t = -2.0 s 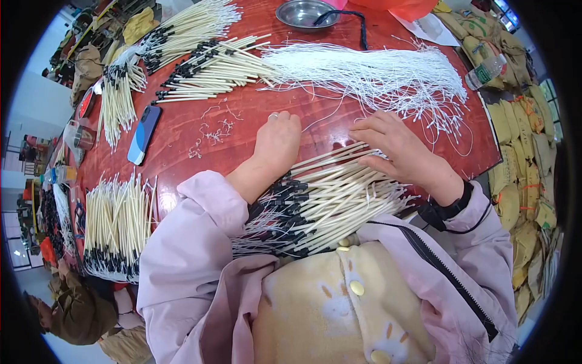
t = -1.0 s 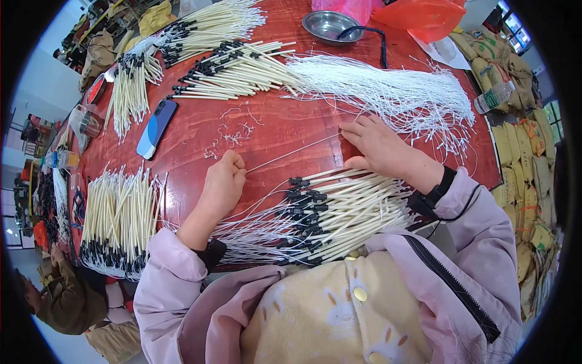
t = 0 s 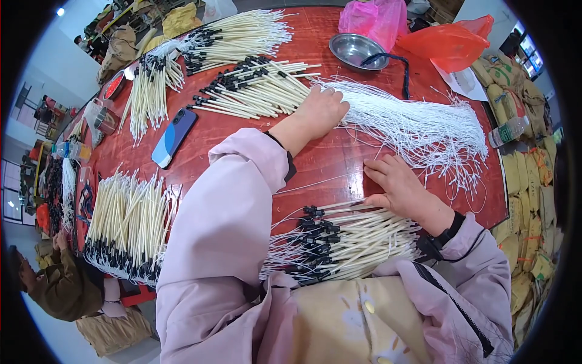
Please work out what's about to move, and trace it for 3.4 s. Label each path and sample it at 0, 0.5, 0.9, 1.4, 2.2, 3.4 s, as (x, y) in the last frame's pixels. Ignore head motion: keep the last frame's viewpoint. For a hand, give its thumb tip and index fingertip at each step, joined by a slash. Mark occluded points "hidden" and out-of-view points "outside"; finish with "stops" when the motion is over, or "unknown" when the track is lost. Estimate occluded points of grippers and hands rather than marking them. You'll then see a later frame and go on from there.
white string: (318, 182) (304, 181) (302, 181) (305, 182) (345, 165) hidden
cream stick with black tip: hidden (217, 182) (206, 219) (208, 217) (296, 178) (296, 178)
left hand: (339, 111)/(339, 110) (237, 175)/(240, 168) (225, 207)/(227, 202) (230, 208)/(233, 201) (287, 185)/(275, 171) (239, 191)/(235, 173)
right hand: (365, 208)/(368, 170) (366, 200)/(368, 165) (365, 202)/(368, 165) (363, 207)/(369, 167) (350, 184)/(345, 152) (394, 225)/(393, 203)

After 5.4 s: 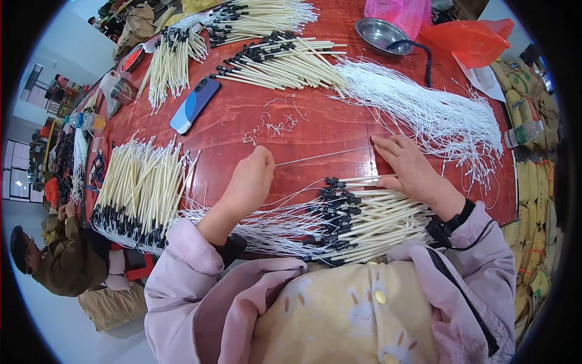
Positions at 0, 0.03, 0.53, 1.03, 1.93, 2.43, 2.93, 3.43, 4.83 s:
white string: (323, 156) (322, 155) (319, 157) (313, 159) (315, 159) (311, 167) (317, 165) (309, 163) (354, 156)
cream stick with black tip: hidden hidden hidden hidden hidden hidden (254, 90) (195, 193) (298, 161)
left hand: (270, 167)/(265, 163) (268, 167)/(264, 164) (264, 165)/(259, 161) (249, 170)/(246, 165) (255, 171)/(246, 167) (295, 95)/(295, 88) (306, 103)/(308, 97) (231, 179)/(230, 175) (263, 166)/(245, 155)
right hand: (379, 186)/(378, 145) (379, 186)/(378, 145) (379, 181)/(380, 144) (380, 184)/(381, 146) (384, 182)/(382, 145) (385, 182)/(381, 147) (384, 178)/(382, 148) (383, 175)/(381, 146) (355, 163)/(350, 138)

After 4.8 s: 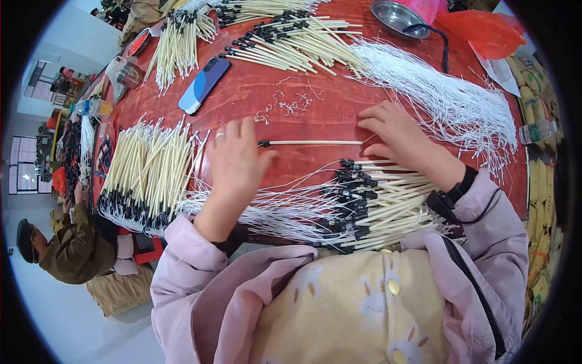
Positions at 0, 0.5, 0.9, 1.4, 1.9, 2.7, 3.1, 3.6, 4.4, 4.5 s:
white string: (368, 139) (244, 139) hidden hidden hidden hidden hidden hidden hidden hidden
cream stick with black tip: (311, 143) (347, 141) (388, 162) hidden hidden hidden hidden hidden hidden hidden
white string: hidden hidden (399, 141) (391, 136) (379, 128) (376, 121) (346, 129) (330, 139) (334, 137) (327, 137)
cream stick with black tip: hidden hidden hidden hidden hidden hidden hidden hidden (243, 127) (217, 154)
left hand: (274, 147)/(255, 135) (155, 150)/(154, 151) (160, 193)/(153, 189) (363, 129)/(363, 121) (295, 144)/(291, 134) (358, 114)/(359, 106) (284, 136)/(285, 132) (270, 130)/(264, 121) (291, 124)/(295, 119) (259, 138)/(260, 134)
right hand: (369, 147)/(364, 120) (412, 147)/(416, 145) (439, 208)/(441, 199) (423, 161)/(418, 142) (398, 141)/(388, 114) (400, 141)/(388, 111) (402, 143)/(396, 111) (390, 172)/(393, 128) (388, 168)/(395, 127) (387, 166)/(395, 126)

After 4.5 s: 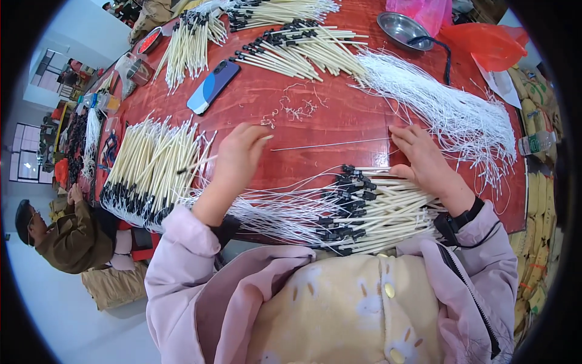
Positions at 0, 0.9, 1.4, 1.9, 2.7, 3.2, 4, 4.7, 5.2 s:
white string: (331, 144) (327, 145) (358, 138) (274, 148) hidden hidden hidden hidden hidden
cream stick with black tip: (223, 155) (221, 164) (292, 146) (326, 140) (394, 170) hidden hidden hidden hidden
white string: hidden hidden hidden hidden (406, 146) (395, 146) (378, 139) (338, 144) (333, 148)
left hand: (265, 141)/(266, 137) (263, 155)/(262, 150) (333, 143)/(335, 140) (286, 148)/(270, 138) (176, 175)/(164, 162) (364, 156)/(364, 149) (340, 148)/(341, 143) (282, 140)/(278, 128) (309, 77)/(314, 72)
right hand: (388, 174)/(397, 135) (385, 178)/(395, 136) (379, 181)/(386, 135) (375, 149)/(373, 127) (441, 217)/(443, 202) (420, 175)/(415, 144) (411, 156)/(403, 127) (390, 174)/(393, 133) (390, 175)/(395, 135)

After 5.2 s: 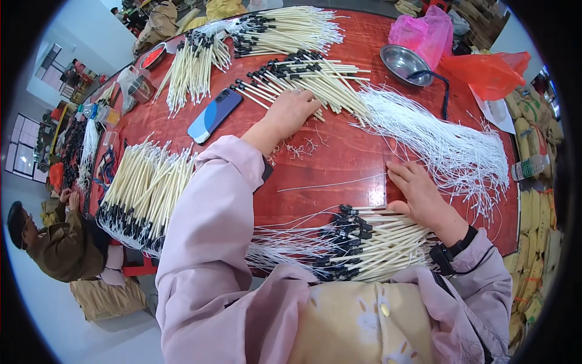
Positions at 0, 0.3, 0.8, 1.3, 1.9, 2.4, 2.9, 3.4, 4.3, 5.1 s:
white string: (332, 184) (331, 182) (329, 182) (331, 188) (330, 190) (331, 192) (330, 191) (332, 191) (389, 173) (274, 179)
cream stick with black tip: (291, 100) (260, 137) (226, 203) (228, 200) (227, 203) (230, 200) (227, 201) (234, 199) (342, 172) (363, 190)
left hand: (312, 111)/(317, 105) (313, 146)/(314, 141) (263, 193)/(263, 188) (267, 190)/(267, 185) (264, 191)/(265, 187) (267, 190)/(268, 185) (264, 192)/(266, 187) (273, 192)/(274, 189) (373, 160)/(369, 157) (190, 165)/(187, 162)
right hand: (386, 211)/(393, 172) (388, 205)/(393, 170) (387, 204)/(391, 171) (385, 207)/(392, 173) (385, 207)/(391, 173) (385, 208)/(390, 174) (384, 207)/(390, 173) (385, 203)/(389, 173) (392, 198)/(392, 167) (416, 199)/(419, 198)

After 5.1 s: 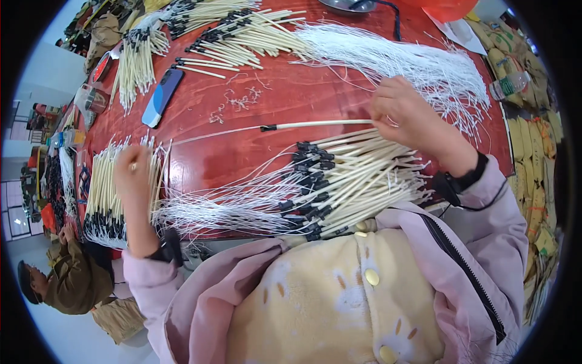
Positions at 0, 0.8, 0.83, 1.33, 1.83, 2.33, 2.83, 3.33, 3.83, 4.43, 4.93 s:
white string: hidden (347, 73) (346, 73) (313, 106) (298, 116) (288, 117) (291, 111) (291, 121) stops
cream stick with black tip: (199, 71) (199, 71) (199, 71) (199, 71) (199, 71) (199, 71) (199, 71) (199, 71) (200, 68) (191, 158) (196, 173)
left hand: (146, 151)/(144, 149) (328, 82)/(328, 75) (328, 80)/(328, 74) (269, 115)/(262, 117) (250, 130)/(244, 132) (224, 133)/(220, 136) (237, 133)/(235, 132) (233, 126)/(223, 118) (219, 71)/(225, 64) (211, 142)/(209, 138) (216, 160)/(214, 156)
right hand: (382, 123)/(384, 120) (358, 118)/(361, 91) (358, 120)/(362, 91) (362, 141)/(363, 94) (353, 153)/(353, 104) (355, 147)/(354, 101) (358, 147)/(356, 104) (360, 145)/(357, 103) (357, 150)/(358, 105) (355, 146)/(356, 103) (354, 143)/(356, 103)

